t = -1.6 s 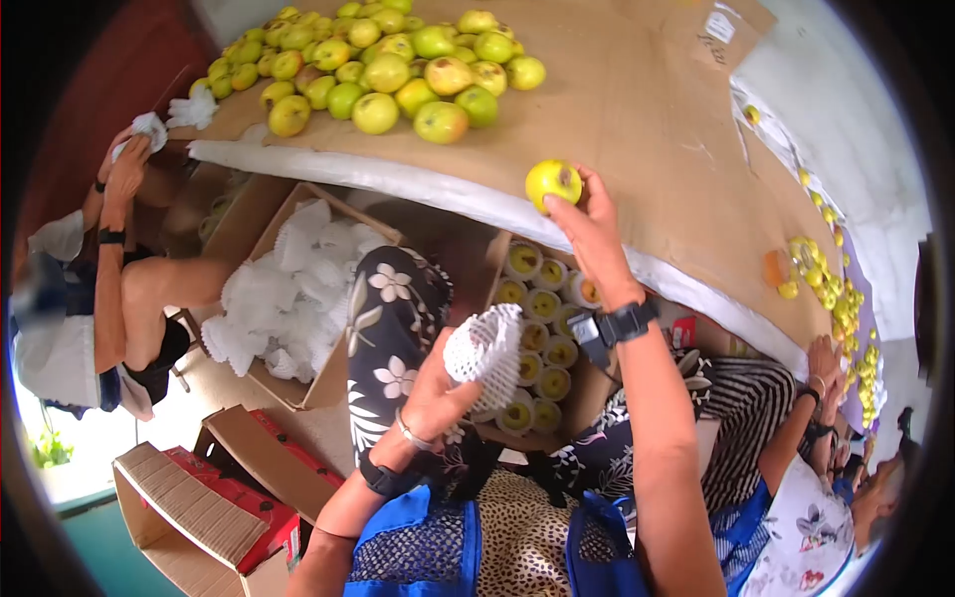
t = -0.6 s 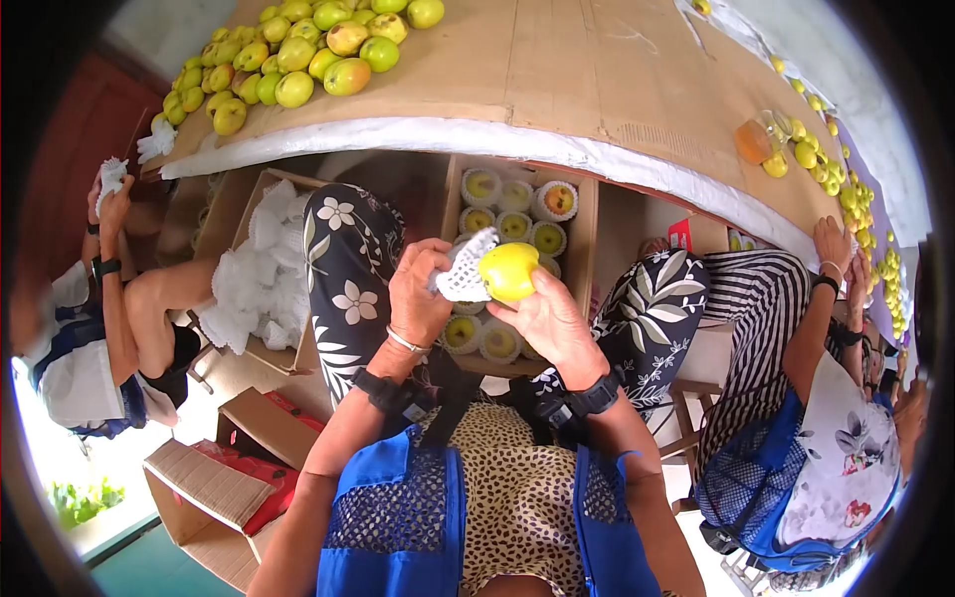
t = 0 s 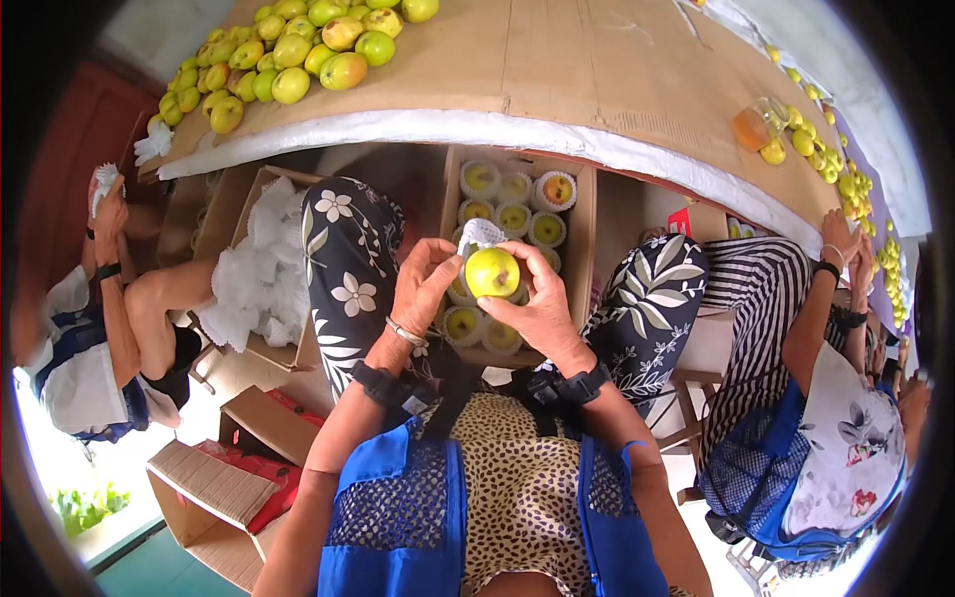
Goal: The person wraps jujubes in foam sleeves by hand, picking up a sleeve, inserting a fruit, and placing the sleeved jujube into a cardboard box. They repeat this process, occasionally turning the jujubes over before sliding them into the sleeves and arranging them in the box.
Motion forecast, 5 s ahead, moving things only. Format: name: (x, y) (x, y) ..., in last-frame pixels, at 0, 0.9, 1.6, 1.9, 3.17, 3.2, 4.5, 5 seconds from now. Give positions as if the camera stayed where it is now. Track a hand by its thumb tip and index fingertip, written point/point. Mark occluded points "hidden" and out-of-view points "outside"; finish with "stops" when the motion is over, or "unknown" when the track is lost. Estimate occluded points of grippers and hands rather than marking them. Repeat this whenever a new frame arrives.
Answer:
yellow-green jujube: (492, 273) (491, 275) (482, 263) (474, 260) (482, 253) (484, 253) (467, 275) (463, 277)
white foam net sleeve: (479, 239) (460, 244) (483, 241) (480, 240) (475, 231) (478, 230) (467, 277) (459, 281)
left hand: (457, 261)/(453, 254) (466, 272)/(462, 266) (484, 277)/(469, 234) (474, 274)/(466, 228) (494, 280)/(452, 243) (496, 282)/(456, 244) (431, 240)/(451, 231) (425, 243)/(461, 244)
right hand: (484, 300)/(500, 251) (480, 297)/(506, 242) (486, 283)/(505, 234) (502, 266)/(509, 246) (481, 279)/(507, 232) (482, 278)/(510, 231) (478, 288)/(476, 255) (485, 270)/(485, 261)

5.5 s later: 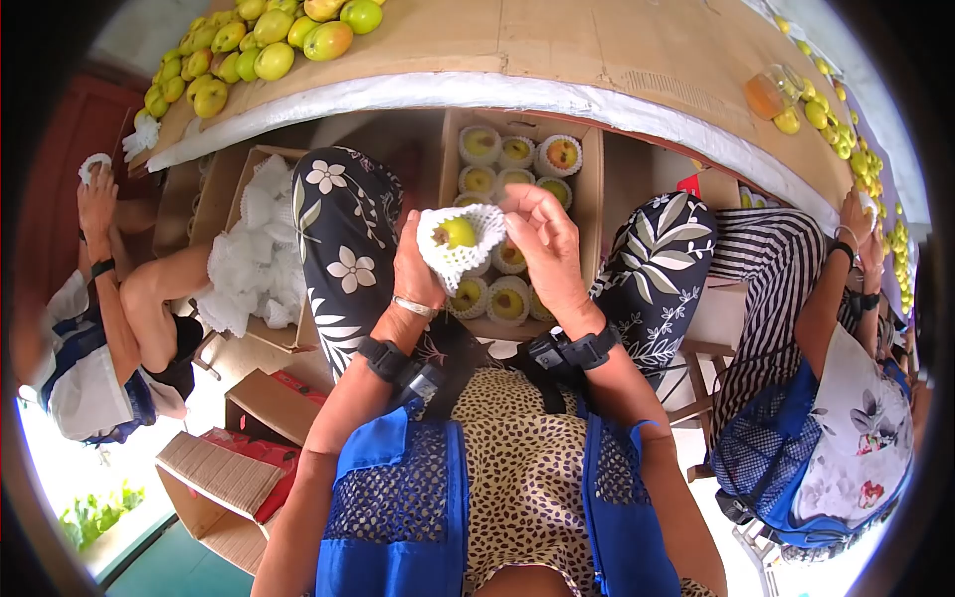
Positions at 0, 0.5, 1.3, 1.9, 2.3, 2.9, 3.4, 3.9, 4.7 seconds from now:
yellow-green jujube: (457, 237) (496, 224) (486, 241) (476, 257) (480, 265) (472, 242) (495, 235) (463, 254) (468, 251)
white foam net sleeve: (457, 248) (489, 225) (484, 246) (480, 249) (478, 261) (480, 244) (503, 241) (468, 254) (471, 252)
left hand: (409, 213)/(446, 208) (430, 215)/(431, 209) (500, 277)/(480, 215) (475, 293)/(500, 242) (470, 299)/(503, 255) (494, 294)/(486, 216) (492, 284)/(463, 188) (419, 211)/(454, 207) (430, 215)/(458, 209)
right hand: (499, 232)/(505, 196) (469, 255)/(487, 207) (456, 284)/(486, 218) (500, 278)/(515, 246) (501, 260)/(516, 239) (509, 281)/(518, 211) (485, 269)/(492, 212) (452, 283)/(464, 224) (489, 252)/(500, 190)

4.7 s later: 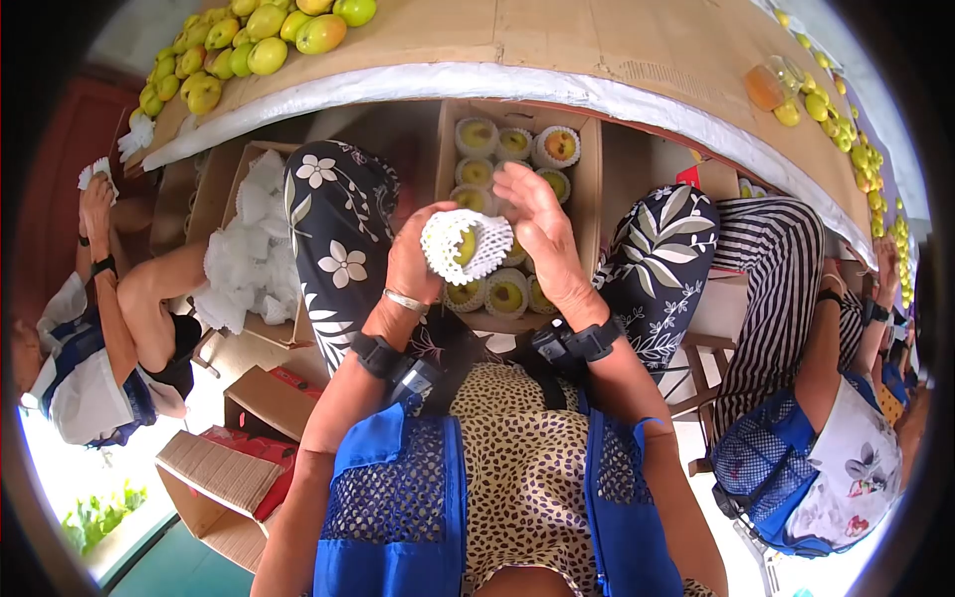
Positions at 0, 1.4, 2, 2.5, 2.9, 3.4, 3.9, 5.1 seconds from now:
yellow-green jujube: (463, 245) (463, 242) (468, 247) (467, 254) (443, 233) (448, 232) (433, 219) (435, 216)
white foam net sleeve: (466, 246) (461, 244) (461, 247) (466, 256) (445, 246) (447, 243) (436, 229) (442, 225)
left hand: (424, 208)/(453, 202) (425, 206)/(450, 207) (441, 224)/(453, 220) (452, 223)/(468, 216) (442, 231)/(449, 216) (419, 219)/(439, 216) (392, 205)/(420, 192) (394, 209)/(423, 190)
right hand: (483, 247)/(494, 182) (487, 244)/(488, 216) (458, 266)/(467, 211) (483, 242)/(486, 219) (494, 239)/(484, 228) (470, 254)/(476, 241) (472, 259)/(493, 222) (485, 236)/(480, 212)

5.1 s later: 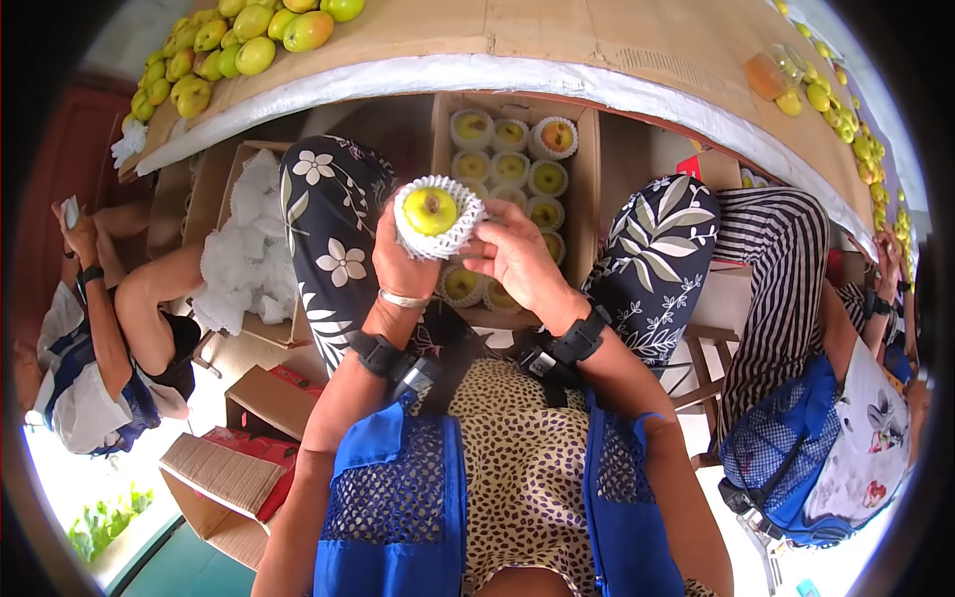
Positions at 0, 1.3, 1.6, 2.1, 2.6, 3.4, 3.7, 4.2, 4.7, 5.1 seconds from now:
yellow-green jujube: (430, 210) (424, 217) (435, 223) (488, 234) (535, 287) (532, 293) (537, 291) stops
white foam net sleeve: (437, 219) (426, 221) (433, 228) (481, 237) (532, 289) (531, 296) (536, 294) stops
left hand: (388, 204)/(417, 185) (446, 225)/(427, 182) (417, 196)/(438, 186) (418, 193)/(434, 194) (415, 194)/(428, 191) (425, 201)/(434, 199) (435, 205)/(443, 201) (231, 223)/(240, 203) (299, 282)/(299, 283) (294, 283)/(291, 286)
right hand: (481, 230)/(476, 206) (435, 256)/(406, 174) (441, 255)/(413, 194) (495, 260)/(497, 214) (538, 302)/(535, 268) (545, 309)/(527, 275) (548, 303)/(525, 259) (678, 177)/(650, 140) (691, 279)/(671, 230) (686, 294)/(660, 236)

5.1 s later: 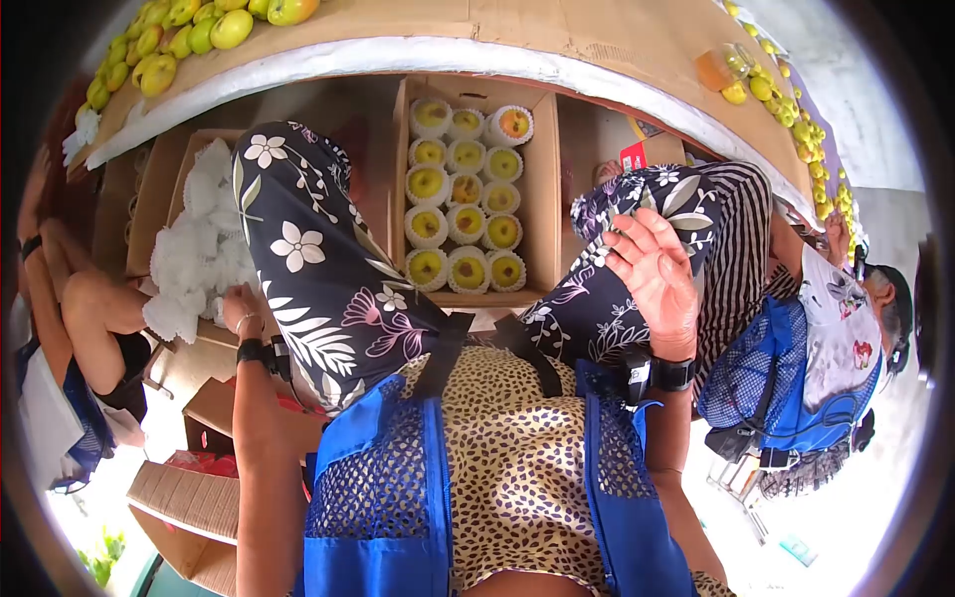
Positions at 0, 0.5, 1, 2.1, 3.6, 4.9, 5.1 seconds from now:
white foam net sleeve: (227, 306) (198, 304) (317, 197) (269, 233) (418, 180) (440, 210) (432, 199)
left hand: (245, 284)/(243, 288) (181, 311)/(184, 307) (300, 146)/(297, 147) (224, 191)/(231, 189) (413, 195)/(359, 174) (409, 216)/(391, 190) (392, 215)/(380, 195)
right hand: (670, 255)/(639, 208) (671, 229)/(642, 195) (695, 256)/(651, 211) (574, 272)/(571, 270) (423, 165)/(424, 139) (423, 155)/(395, 151) (439, 131)/(407, 128)

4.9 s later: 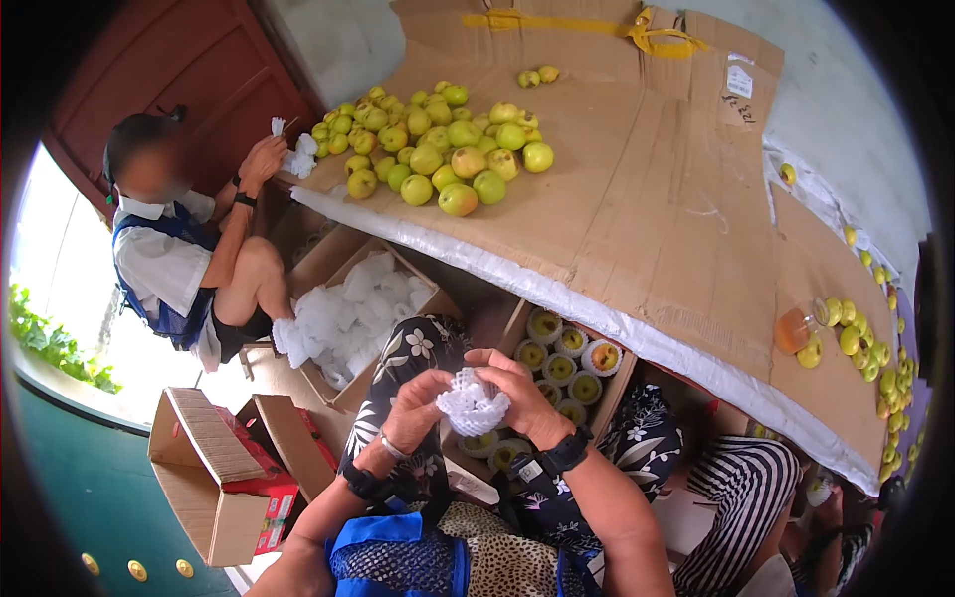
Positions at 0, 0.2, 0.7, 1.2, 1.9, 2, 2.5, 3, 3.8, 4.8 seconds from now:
white foam net sleeve: (473, 403) (469, 395) (464, 428) (436, 389) (469, 387) (496, 392) (514, 217) (397, 182) (426, 177) (433, 162)
round green jujube: (537, 157) (537, 157) (537, 157) (537, 157) (537, 157) (537, 157) (537, 157) (521, 149) (496, 138) (529, 211)
yellow jujube with brown blemish: (469, 161) (469, 161) (469, 161) (469, 161) (469, 161) (469, 161) (469, 161) (469, 161) (469, 161) (505, 164)
yellow-green jujube: (503, 164) (503, 164) (503, 164) (503, 164) (503, 164) (503, 164) (503, 164) (503, 164) (503, 164) (538, 158)
left hand: (452, 397)/(452, 377) (445, 391)/(447, 376) (463, 405)/(476, 400) (406, 366)/(426, 355) (429, 357)/(462, 352) (458, 355)/(486, 354) (475, 203)/(486, 195) (379, 192)/(384, 190) (417, 187)/(422, 187) (422, 174)/(427, 175)
right hand: (480, 367)/(468, 355) (488, 359)/(474, 348) (460, 382)/(462, 368) (454, 400)/(440, 401) (484, 359)/(466, 354) (489, 353)/(469, 352) (533, 298)/(535, 281) (459, 136)/(492, 119) (478, 149)/(502, 130) (510, 214)/(524, 161)

